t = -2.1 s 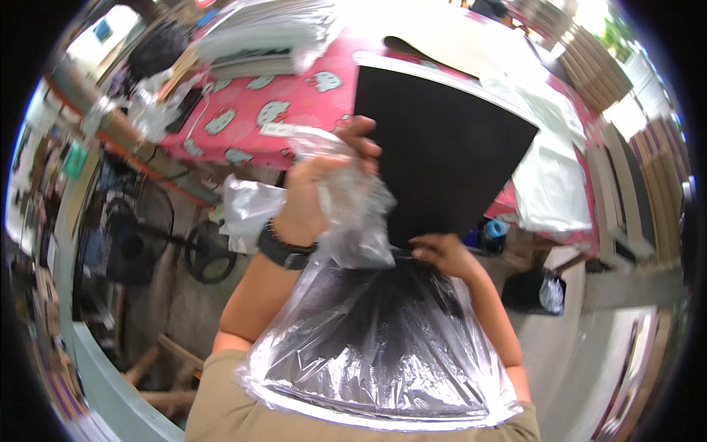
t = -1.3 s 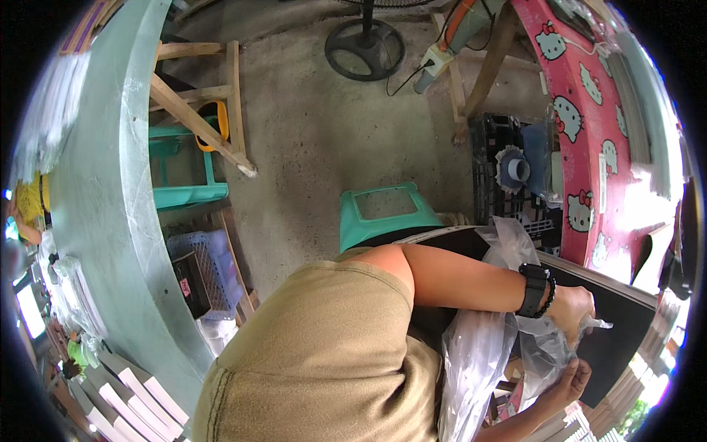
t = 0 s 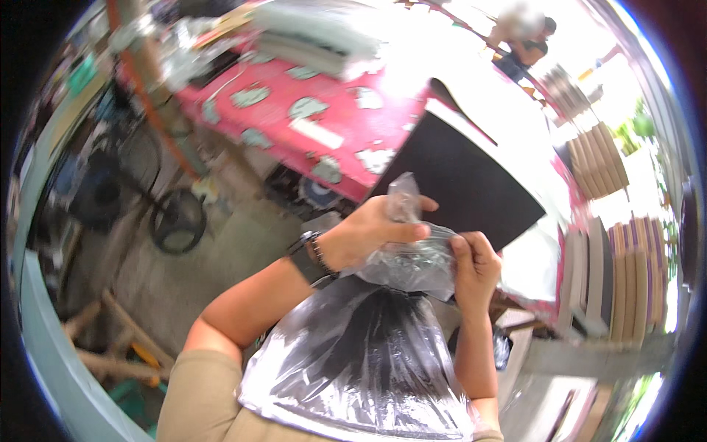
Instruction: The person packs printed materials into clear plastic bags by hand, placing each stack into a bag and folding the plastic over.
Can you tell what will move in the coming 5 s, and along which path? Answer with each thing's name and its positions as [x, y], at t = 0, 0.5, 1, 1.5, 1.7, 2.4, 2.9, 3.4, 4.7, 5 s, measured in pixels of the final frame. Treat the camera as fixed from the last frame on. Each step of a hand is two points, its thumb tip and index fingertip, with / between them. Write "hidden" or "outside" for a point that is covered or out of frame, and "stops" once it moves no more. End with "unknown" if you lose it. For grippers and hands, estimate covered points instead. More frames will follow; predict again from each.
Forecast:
clear plastic bag: [409, 256] [534, 283] [495, 314] [536, 302] [582, 279] [536, 301] [367, 348] [488, 292] [381, 361] [376, 353]
black and white sheet: [464, 188] [464, 188] [464, 188] [464, 188] [464, 188] [443, 272] [364, 348] [499, 290] [376, 361] [376, 353]
left hand: [423, 231]/[425, 211] [359, 226]/[359, 224] [363, 220]/[367, 192] [336, 178]/[365, 166] [396, 167]/[407, 125] [366, 192]/[372, 186] [323, 245]/[316, 241] [351, 237]/[350, 232] [324, 260]/[330, 234] [314, 249]/[317, 233]
right hand: [454, 237]/[454, 245] [551, 273]/[537, 279] [437, 364]/[430, 352] [478, 331]/[467, 312] [526, 264]/[534, 241] [511, 298]/[507, 289] [428, 303]/[426, 298] [447, 291]/[449, 291] [414, 337]/[405, 317] [501, 276]/[499, 278]

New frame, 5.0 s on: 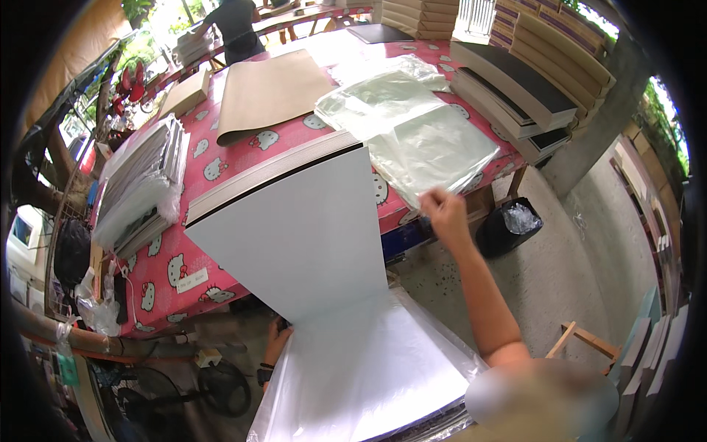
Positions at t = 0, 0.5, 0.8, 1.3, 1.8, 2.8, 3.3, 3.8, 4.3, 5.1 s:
clear plastic bag: hidden [432, 152] [432, 153] [332, 325] [292, 306] [291, 339] [327, 326] [270, 242] [300, 294] [365, 384]
black and white sheet: [309, 232] [309, 232] [309, 232] [309, 232] [309, 232] [309, 232] [309, 232] [309, 232] [314, 290] [365, 384]
left hand: [289, 329]/[282, 315] [200, 316]/[190, 308] [207, 296]/[195, 283] [329, 307]/[323, 287] [286, 282]/[288, 281] [302, 314]/[280, 280] [229, 359]/[260, 352] [210, 250]/[187, 225] [213, 298]/[225, 299] [279, 331]/[278, 331]
right hand: [416, 205]/[418, 207] [447, 123]/[450, 125] [458, 124]/[459, 127] [343, 259]/[330, 253] [314, 271]/[314, 264] [300, 273]/[302, 272] [447, 191]/[404, 207] [395, 171]/[386, 159] [418, 226]/[404, 216] [447, 155]/[447, 153]

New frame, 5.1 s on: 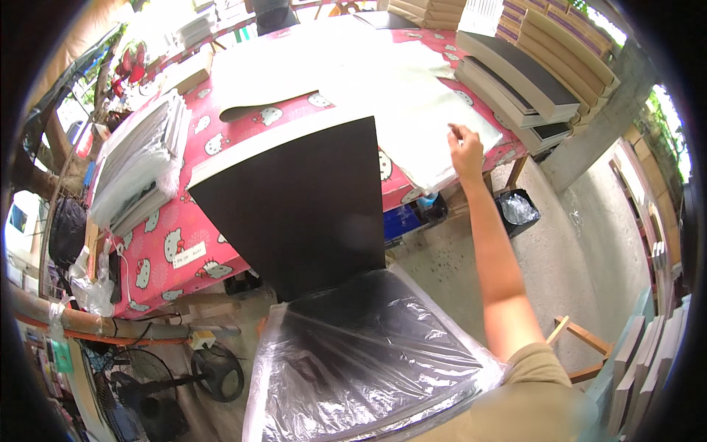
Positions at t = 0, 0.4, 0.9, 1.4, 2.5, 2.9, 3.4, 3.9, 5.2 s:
clear plastic bag: [431, 144] [436, 133] [330, 280] [308, 282] [297, 291] [299, 286] [265, 306] [302, 318] [311, 300]
black and white sheet: [307, 210] [307, 210] [307, 210] [307, 210] [307, 210] [307, 210] [307, 210] [307, 210] [313, 260]
left hand: [274, 312]/[273, 313] [215, 304]/[214, 297] [298, 250]/[301, 250] [295, 252]/[297, 242] [290, 245]/[289, 257] [293, 251]/[300, 252] [288, 273]/[270, 247] [212, 309]/[243, 299] [192, 265]/[193, 257]
right hand: [447, 137]/[446, 135] [459, 109]/[459, 107] [330, 240]/[335, 228] [313, 243]/[321, 238] [308, 243]/[315, 242] [319, 241]/[324, 242] [331, 227]/[332, 248] [433, 217]/[397, 219] [431, 186]/[430, 192]

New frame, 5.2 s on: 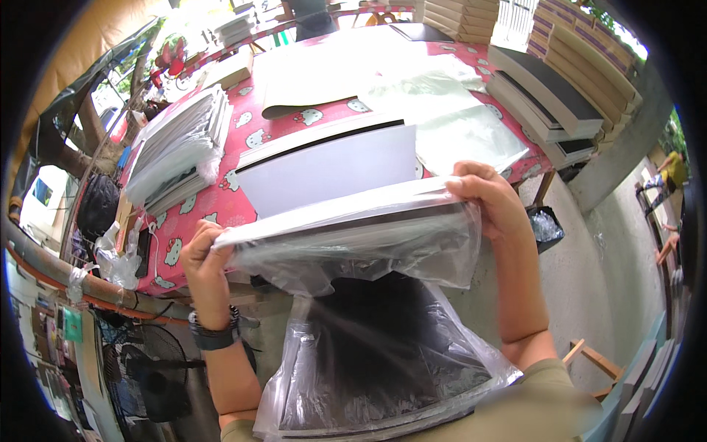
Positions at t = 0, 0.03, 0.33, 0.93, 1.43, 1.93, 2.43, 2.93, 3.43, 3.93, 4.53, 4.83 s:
clear plastic bag: [353, 238] [357, 242] [353, 252] [378, 333] [371, 338] [375, 323] [383, 342] stops
clear plastic bag: hidden hidden hidden hidden hidden hidden [465, 142] [460, 144] [452, 190] [353, 240] [343, 245] [339, 247]
black and white sheet: [351, 227] [349, 228] [352, 251] [379, 332] [372, 340] [375, 324] [383, 342] stops
left hand: [230, 239]/[232, 232] [227, 242]/[231, 236] [271, 269]/[278, 253] [308, 293]/[299, 291] [301, 279]/[309, 271] [319, 294]/[320, 282] [315, 294]/[310, 282] [312, 297]/[307, 282] [233, 275]/[226, 241] [338, 220]/[340, 218] [334, 222]/[341, 219] [329, 228]/[346, 226]
right hand: [455, 183]/[455, 189] [456, 181]/[451, 187] [439, 238]/[434, 236] [413, 259]/[416, 254] [399, 250]/[404, 231] [397, 277]/[394, 252] [463, 184]/[457, 174] [453, 160]/[453, 159] [387, 262]/[384, 258] [358, 211]/[359, 213] [355, 217]/[361, 220] [357, 206]/[363, 211]

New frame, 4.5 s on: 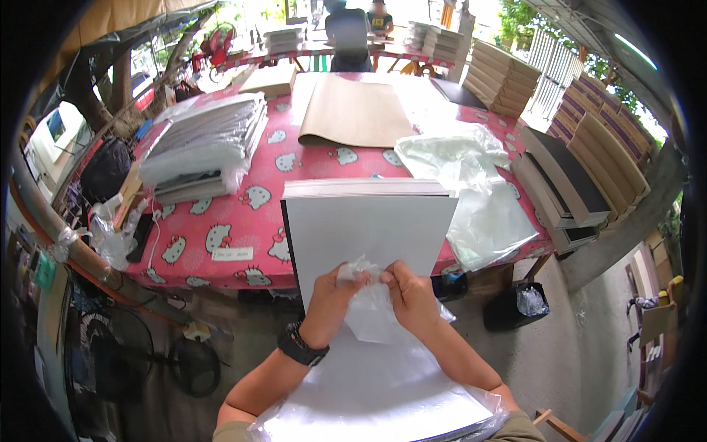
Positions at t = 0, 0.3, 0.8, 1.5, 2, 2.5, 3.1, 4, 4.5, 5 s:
clear plastic bag: [373, 301] [372, 302] [363, 304] [343, 305] [340, 315] [389, 310] [310, 345] [317, 351] [383, 234] [370, 275]
black and white sheet: [367, 238] [367, 238] [367, 238] [367, 238] [367, 238] [367, 238] [367, 238] [367, 238] [368, 272] [366, 284]
left hand: [366, 275]/[369, 271] [364, 282]/[377, 281] [307, 289]/[329, 281] [357, 316]/[349, 280] [355, 308]/[344, 297] [317, 335]/[320, 318] [223, 292]/[242, 280] [215, 292]/[239, 273] [282, 210]/[278, 190] [266, 281]/[277, 283]
right hand: [386, 274]/[390, 278] [391, 264]/[393, 270] [416, 274]/[405, 277] [381, 322]/[367, 316] [378, 301]/[376, 297] [505, 244]/[495, 257] [409, 403]/[402, 397] [431, 387]/[409, 385] [469, 214]/[466, 208] [446, 279]/[441, 275]

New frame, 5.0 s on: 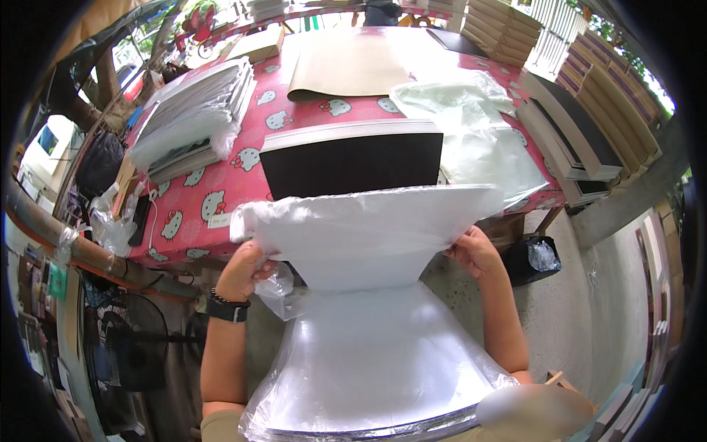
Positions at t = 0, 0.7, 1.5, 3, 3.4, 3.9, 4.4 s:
clear plastic bag: [365, 227] [372, 235] [364, 241] [359, 364] stops
black and white sheet: [365, 238] [367, 243] [360, 251] [359, 364] stops
left hand: [261, 243]/[273, 244] [295, 276]/[300, 272] [304, 288]/[297, 276] [299, 298]/[293, 294] [303, 296]/[302, 298] stops
right hand: [451, 229]/[445, 224] [435, 263]/[434, 260] [433, 266]/[431, 266] [447, 205]/[451, 212] [428, 178]/[426, 164] [424, 157]/[427, 167] [419, 147]/[414, 153]

